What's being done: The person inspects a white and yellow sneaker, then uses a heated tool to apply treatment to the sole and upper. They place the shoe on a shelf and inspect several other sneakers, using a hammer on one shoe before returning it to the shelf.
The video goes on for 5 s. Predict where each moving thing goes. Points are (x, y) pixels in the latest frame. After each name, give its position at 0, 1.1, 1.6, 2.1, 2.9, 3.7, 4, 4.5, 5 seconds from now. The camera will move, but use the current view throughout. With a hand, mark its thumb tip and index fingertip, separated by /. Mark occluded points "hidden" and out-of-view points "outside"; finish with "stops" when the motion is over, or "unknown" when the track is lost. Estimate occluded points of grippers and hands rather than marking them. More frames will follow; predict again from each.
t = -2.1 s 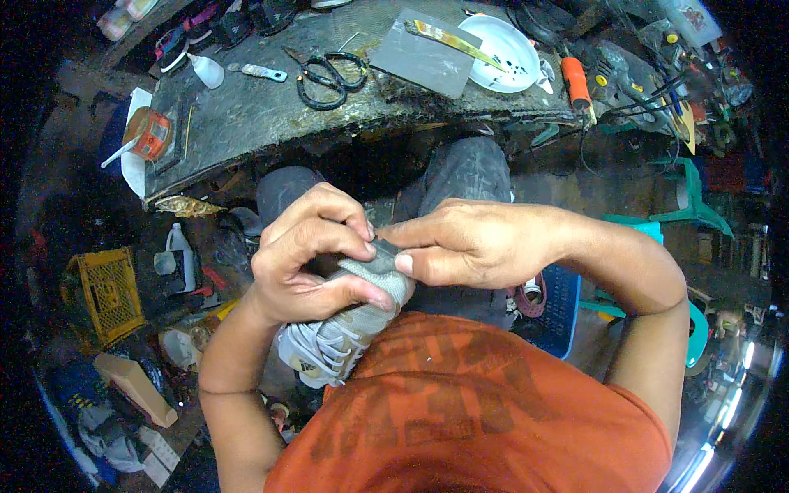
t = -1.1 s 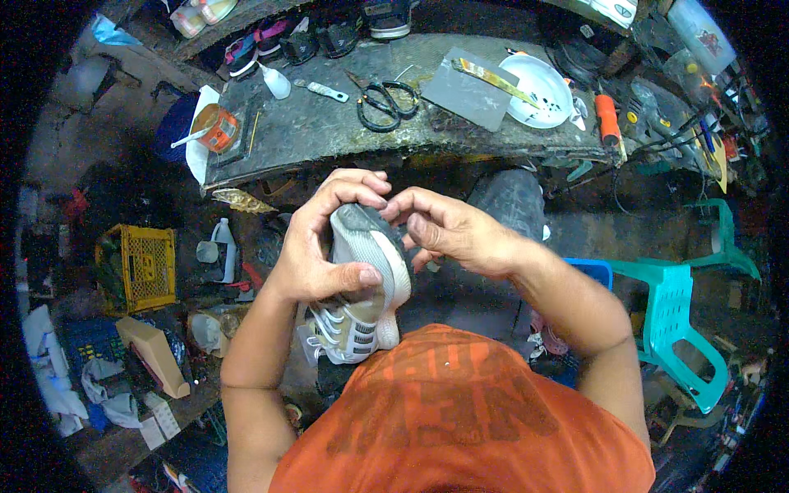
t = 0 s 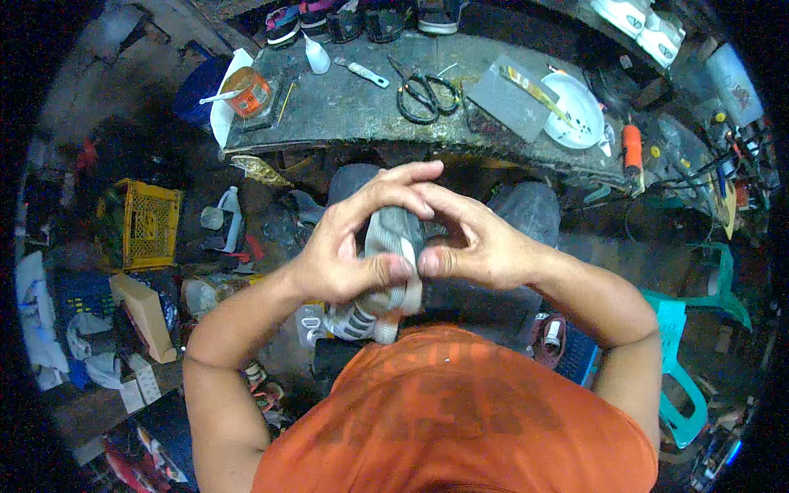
white and grey sneaker: (380, 281) (396, 269) (417, 275) (443, 299) (485, 343) (392, 301) (451, 296) (459, 306) (459, 306)
left hand: (410, 286)/(426, 217) (433, 237)/(449, 154) (447, 246)/(456, 169) (449, 307)/(440, 255) (478, 351)/(488, 318) (454, 275)/(436, 228) (537, 277)/(526, 252) (341, 229)/(343, 225) (271, 339)/(268, 342)
right hand: (414, 276)/(390, 190) (429, 253)/(442, 173) (456, 265)/(464, 199) (534, 341)/(528, 226) (480, 376)/(500, 321) (572, 243)/(558, 219) (587, 221)/(571, 235) (546, 257)/(539, 261) (625, 223)/(622, 219)

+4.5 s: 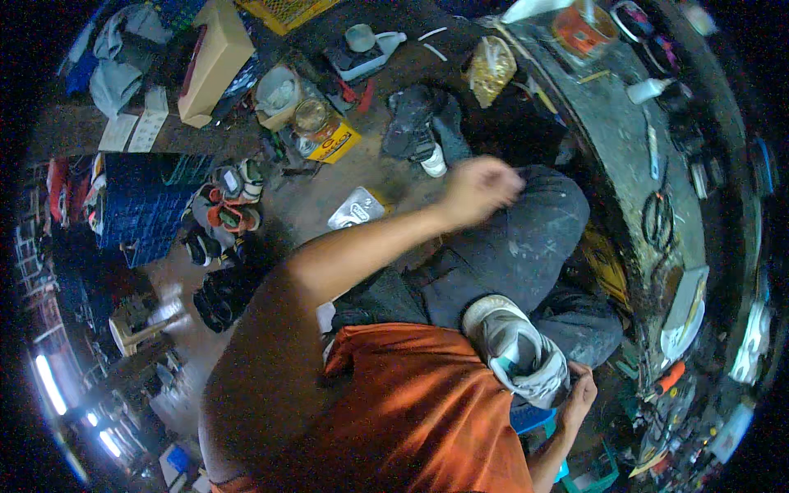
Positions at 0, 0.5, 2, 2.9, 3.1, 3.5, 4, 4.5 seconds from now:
white and grey sneaker: (518, 351) (518, 351) (544, 341) (534, 339) stops
claw hammer with wooden handle: hidden hidden (564, 454) (524, 407) (519, 405) (522, 405) (526, 407) (528, 408)
left hand: (503, 193)/(506, 192) (297, 175)/(291, 174) (521, 383)/(567, 355) (520, 372)/(555, 356) (518, 369)/(553, 354) stops
right hand: (583, 374)/(569, 365) (624, 403)/(623, 396) (568, 447)/(555, 440) (527, 390)/(523, 403) (522, 387)/(521, 400) (521, 388)/(525, 400) (528, 391)/(533, 395) (530, 391)/(536, 392)

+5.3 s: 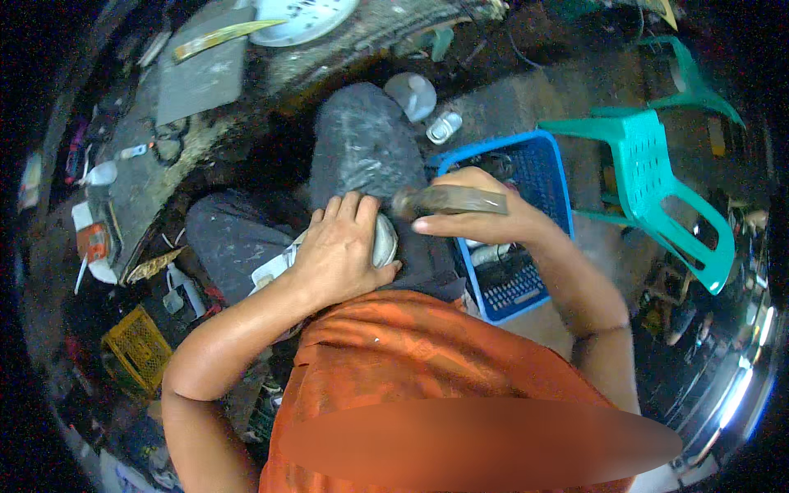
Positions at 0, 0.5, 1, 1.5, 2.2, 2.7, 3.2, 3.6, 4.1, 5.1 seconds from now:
white and grey sneaker: (323, 253) (247, 316) (193, 349) (126, 322) hidden hidden hidden hidden hidden hidden
claw hammer with wooden handle: (451, 201) (307, 205) (238, 236) (219, 277) (240, 257) (430, 164) (371, 208) (363, 175) (375, 251) (214, 220)
black sneaker with multicolored sole: hidden hidden hidden hidden hidden hidden hidden (73, 191) (230, 239) (211, 300)
left hand: (386, 262)/(368, 203) (239, 274)/(216, 223) (146, 310)/(129, 283) (50, 336)/(34, 295) unknown
right hand: (418, 235)/(435, 220) (274, 280)/(268, 190) (231, 298)/(212, 218) (232, 337)/(191, 242) (212, 282)/(190, 200) (391, 167)/(407, 118) (337, 227)/(354, 206) (320, 195)/(335, 153) (324, 264)/(322, 144) (201, 246)/(199, 209)

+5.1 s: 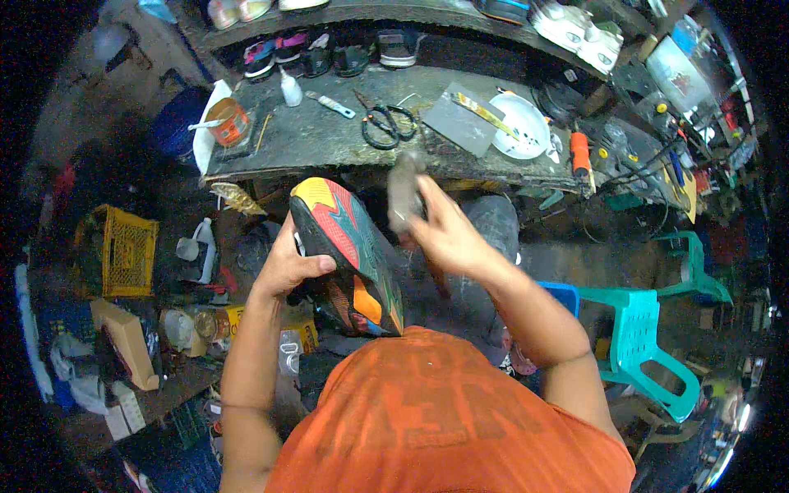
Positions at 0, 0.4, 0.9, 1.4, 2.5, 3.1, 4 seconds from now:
claw hammer with wooden handle: (411, 207) (370, 111) (371, 132) stops
black sneaker with multicolored sole: (349, 256) (350, 256) (439, 260) (479, 285) (471, 289) (462, 291) (447, 294)
left hand: (341, 265)/(325, 195) (338, 240)/(335, 188) (447, 244)/(470, 210) (503, 315)/(505, 272) (483, 341)/(497, 317) (487, 348)/(499, 323) (485, 346)/(487, 330)
right hand: (391, 214)/(397, 191) (366, 131)/(373, 120) (499, 228)/(457, 185) (527, 322)/(516, 256) (492, 332)/(499, 317) (502, 324)/(500, 320) (491, 340)/(496, 323)

